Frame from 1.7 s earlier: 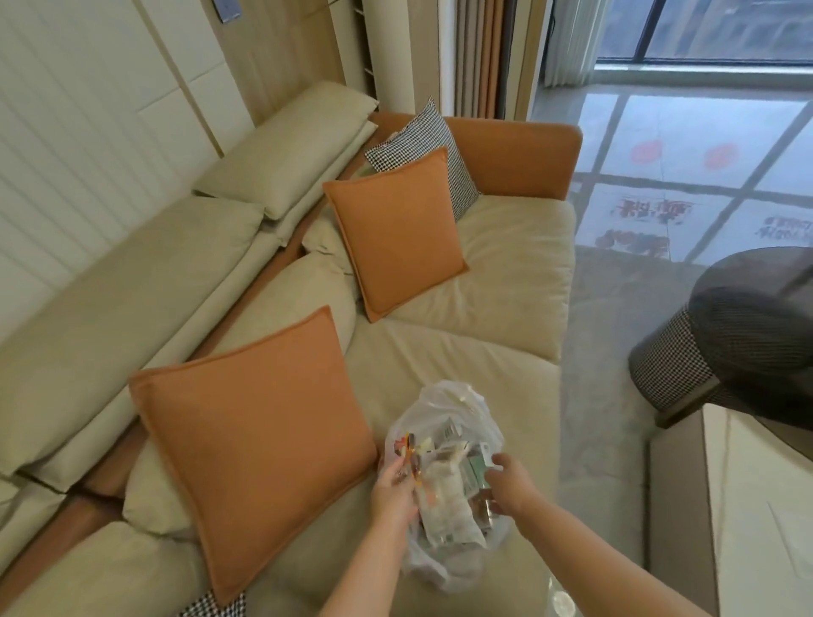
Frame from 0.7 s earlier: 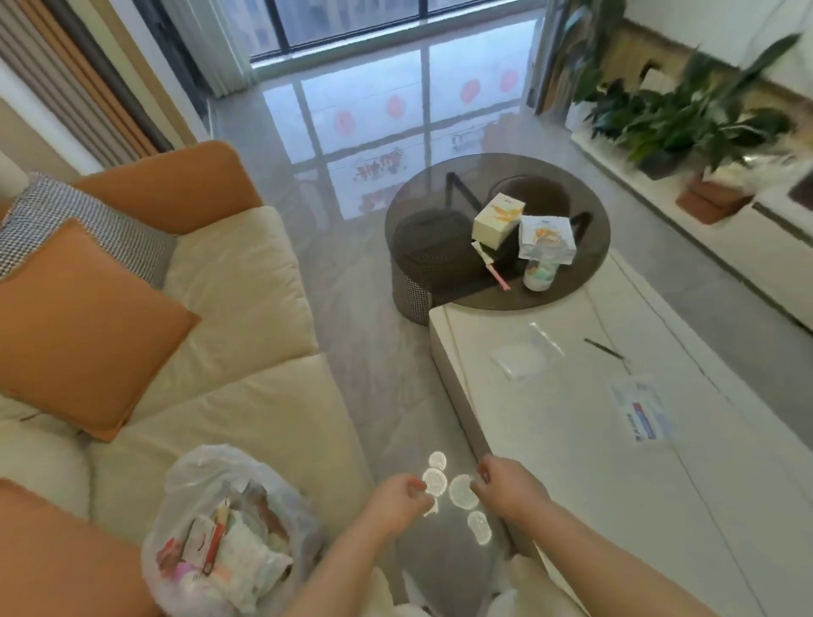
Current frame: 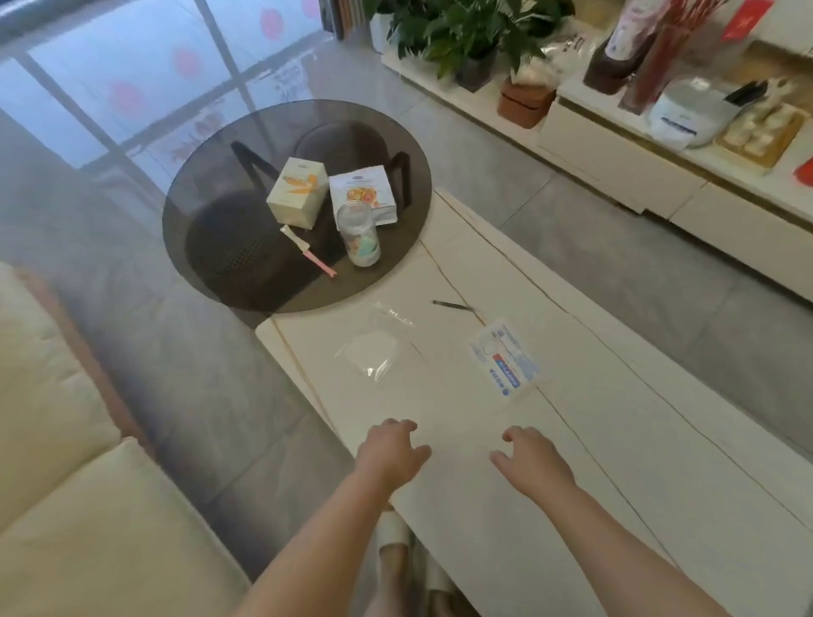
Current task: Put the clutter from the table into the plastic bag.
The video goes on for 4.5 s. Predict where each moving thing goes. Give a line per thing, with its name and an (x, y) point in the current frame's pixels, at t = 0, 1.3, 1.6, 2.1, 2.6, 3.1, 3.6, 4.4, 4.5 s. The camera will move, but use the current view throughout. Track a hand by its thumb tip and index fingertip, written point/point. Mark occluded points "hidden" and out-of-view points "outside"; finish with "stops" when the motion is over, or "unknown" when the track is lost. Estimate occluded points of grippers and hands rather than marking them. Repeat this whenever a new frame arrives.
clear plastic pouch: (377, 343) (404, 340) (405, 343) (452, 349) (394, 432) outside outside outside outside
blue-printed face mask packet: (503, 360) (478, 355) (474, 357) (415, 354) (318, 429) outside hidden hidden hidden
left hand: (429, 441)/(413, 418) (424, 368)/(420, 337) (423, 362)/(416, 353) (394, 345)/(395, 354) (308, 420)/(305, 424) outside outside outside outside
right hand: (493, 448)/(504, 432) (461, 371)/(465, 348) (462, 369)/(465, 358) (471, 350)/(470, 338) (422, 413)/(423, 404) outside/(141, 615) outside outside outside

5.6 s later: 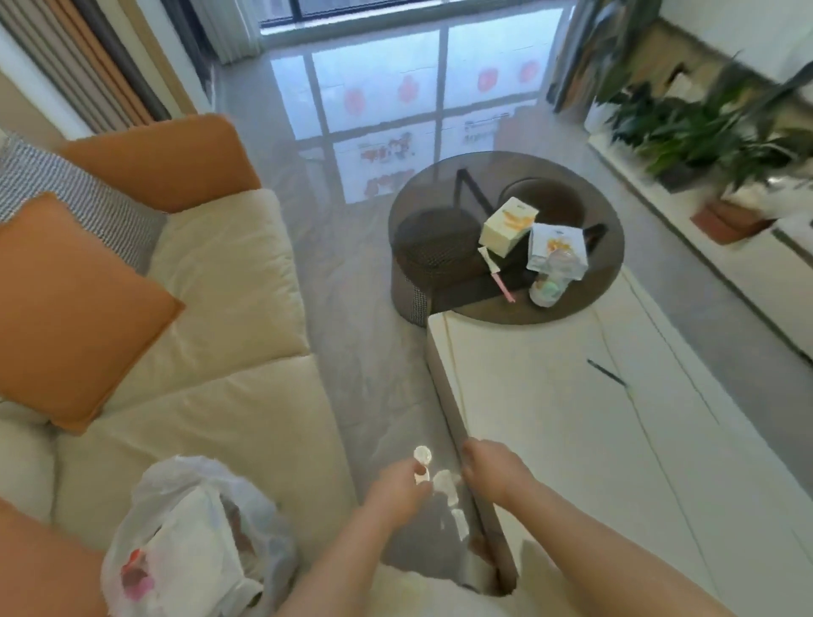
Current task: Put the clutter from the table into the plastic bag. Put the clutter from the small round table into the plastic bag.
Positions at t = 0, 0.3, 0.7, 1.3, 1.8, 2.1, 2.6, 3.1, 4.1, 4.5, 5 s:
black pen: (608, 374) (608, 374) (608, 374) (608, 374) (608, 374) (599, 369) (577, 371) (549, 318) (499, 291) (501, 295) (487, 282)
cream stick sachet: (488, 260) (488, 260) (488, 260) (488, 260) (488, 260) (488, 260) (488, 260) (488, 260) (481, 277) (481, 279) (458, 280)
pink stick sachet: (503, 286) (503, 286) (503, 286) (503, 286) (503, 286) (503, 286) (503, 286) (503, 286) (497, 286) (498, 302) (480, 293)
left hand: (430, 481)/(422, 470) (526, 457)/(516, 446) (551, 416)/(542, 410) (541, 334)/(539, 334) (572, 353)/(574, 351) (567, 358)/(571, 355) (536, 368)/(553, 362) (509, 309)/(518, 303) (475, 269)/(483, 263) (480, 272)/(478, 269) (462, 278)/(457, 281)
right hand: (466, 461)/(463, 449) (586, 453)/(581, 439) (609, 433)/(608, 425) (576, 364)/(582, 365) (608, 388)/(609, 385) (606, 374)/(606, 361) (584, 378)/(586, 370) (553, 318)/(552, 320) (499, 295)/(506, 288) (501, 291)/(504, 299) (485, 279)/(483, 289)

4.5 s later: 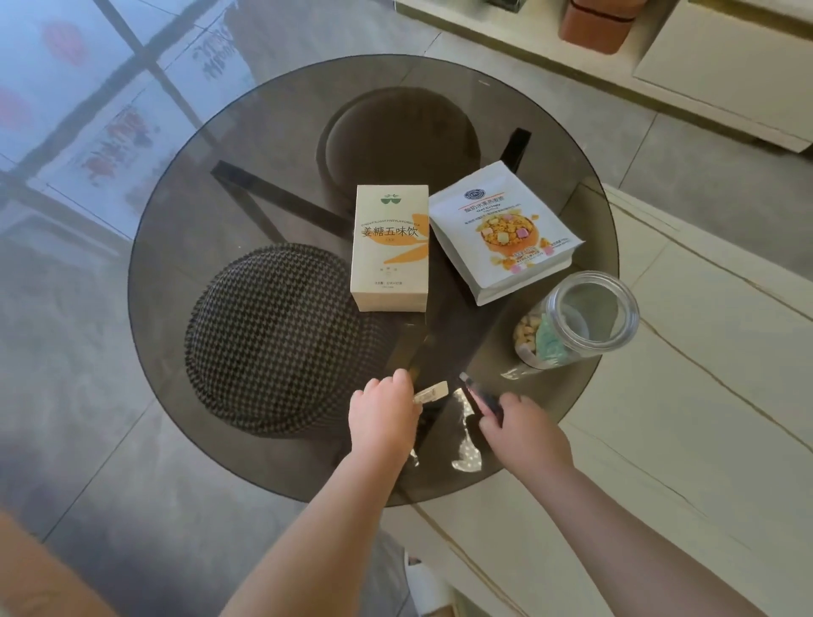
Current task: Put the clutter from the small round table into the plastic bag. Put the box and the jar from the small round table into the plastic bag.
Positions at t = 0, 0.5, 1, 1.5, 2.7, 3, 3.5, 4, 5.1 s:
black pen: (483, 398) (509, 524) outside hidden hidden hidden hidden hidden hidden
cream stick sachet: (427, 394) (423, 542) outside hidden hidden hidden hidden hidden hidden
pink stick sachet: (480, 405) (485, 511) outside outside outside stops
clear plastic jar with teal label: (574, 322) (574, 322) (574, 322) (574, 322) (574, 322) (574, 322) (574, 322) (574, 322) (521, 318)
left hand: (419, 391)/(408, 381) (436, 557)/(425, 551) outside unknown
right hand: (487, 406)/(496, 410) (511, 551)/(521, 568) outside unknown

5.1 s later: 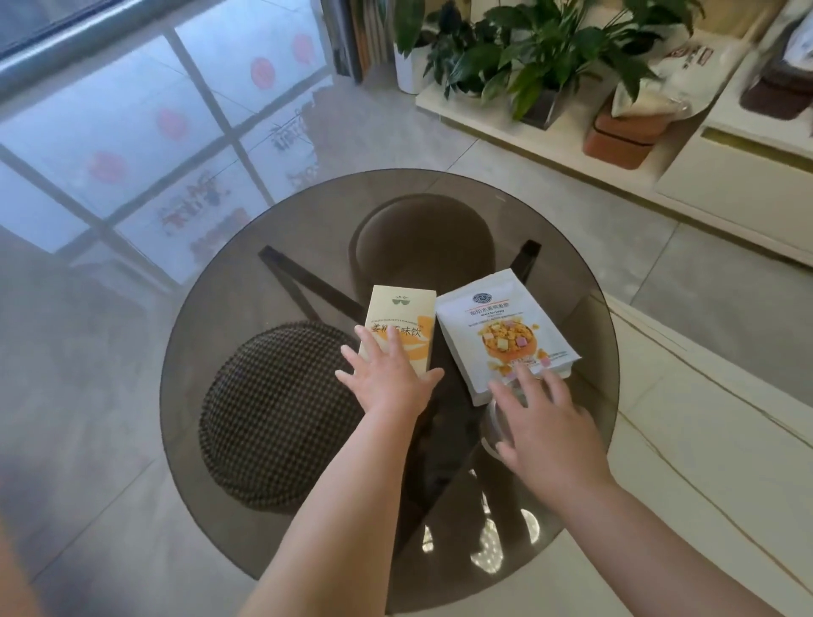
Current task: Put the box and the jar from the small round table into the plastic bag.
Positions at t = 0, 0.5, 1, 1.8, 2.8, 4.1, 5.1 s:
cream and orange tea box: (399, 331) (389, 452) outside hidden hidden hidden hidden
clear plastic jar with teal label: (508, 430) (490, 480) outside hidden hidden hidden hidden
left hand: (440, 365)/(388, 320) (424, 499)/(363, 441) outside unknown
right hand: (492, 428)/(490, 367) (473, 511)/(460, 440) outside unknown

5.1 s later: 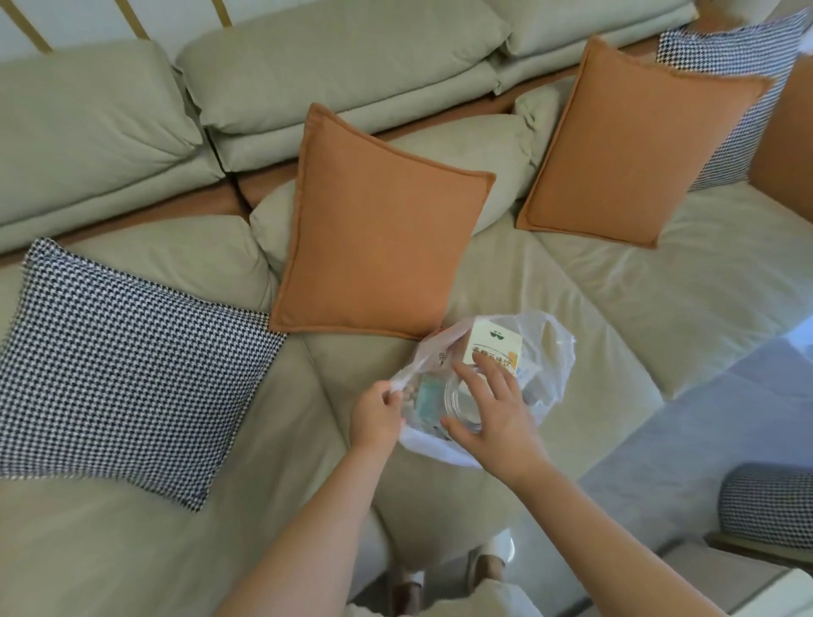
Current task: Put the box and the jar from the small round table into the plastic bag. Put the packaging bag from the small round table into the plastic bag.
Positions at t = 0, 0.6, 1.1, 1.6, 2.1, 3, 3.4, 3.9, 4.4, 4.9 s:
translucent white plastic bag: (483, 385) (485, 382) (468, 410) (479, 383) stops
clear plastic jar with teal label: (443, 401) (417, 435) stops
left hand: (393, 392)/(399, 401) (402, 386)/(399, 375) (453, 411)/(447, 387) (601, 471)/(591, 452) outside outside outside outside outside outside
right hand: (444, 414)/(457, 363) (452, 443)/(440, 396) (555, 472)/(551, 425) (657, 501)/(648, 458) outside outside outside outside outside outside

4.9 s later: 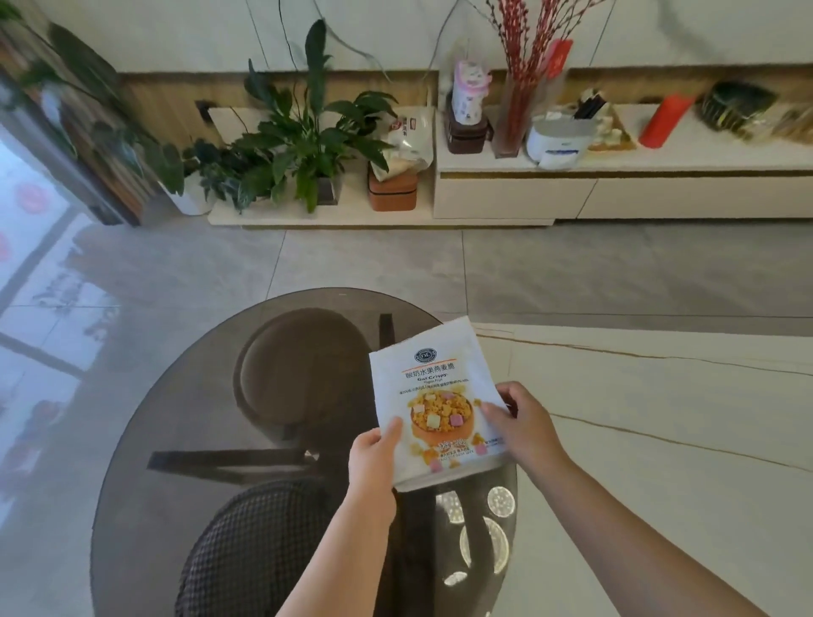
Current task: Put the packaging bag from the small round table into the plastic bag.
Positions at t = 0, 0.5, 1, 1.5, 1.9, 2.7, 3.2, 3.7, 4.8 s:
white cereal pouch: (438, 403) (665, 521) hidden hidden hidden hidden hidden hidden hidden
left hand: (402, 422)/(405, 431) (659, 534)/(615, 519) unknown
right hand: (482, 399)/(484, 392) outside unknown

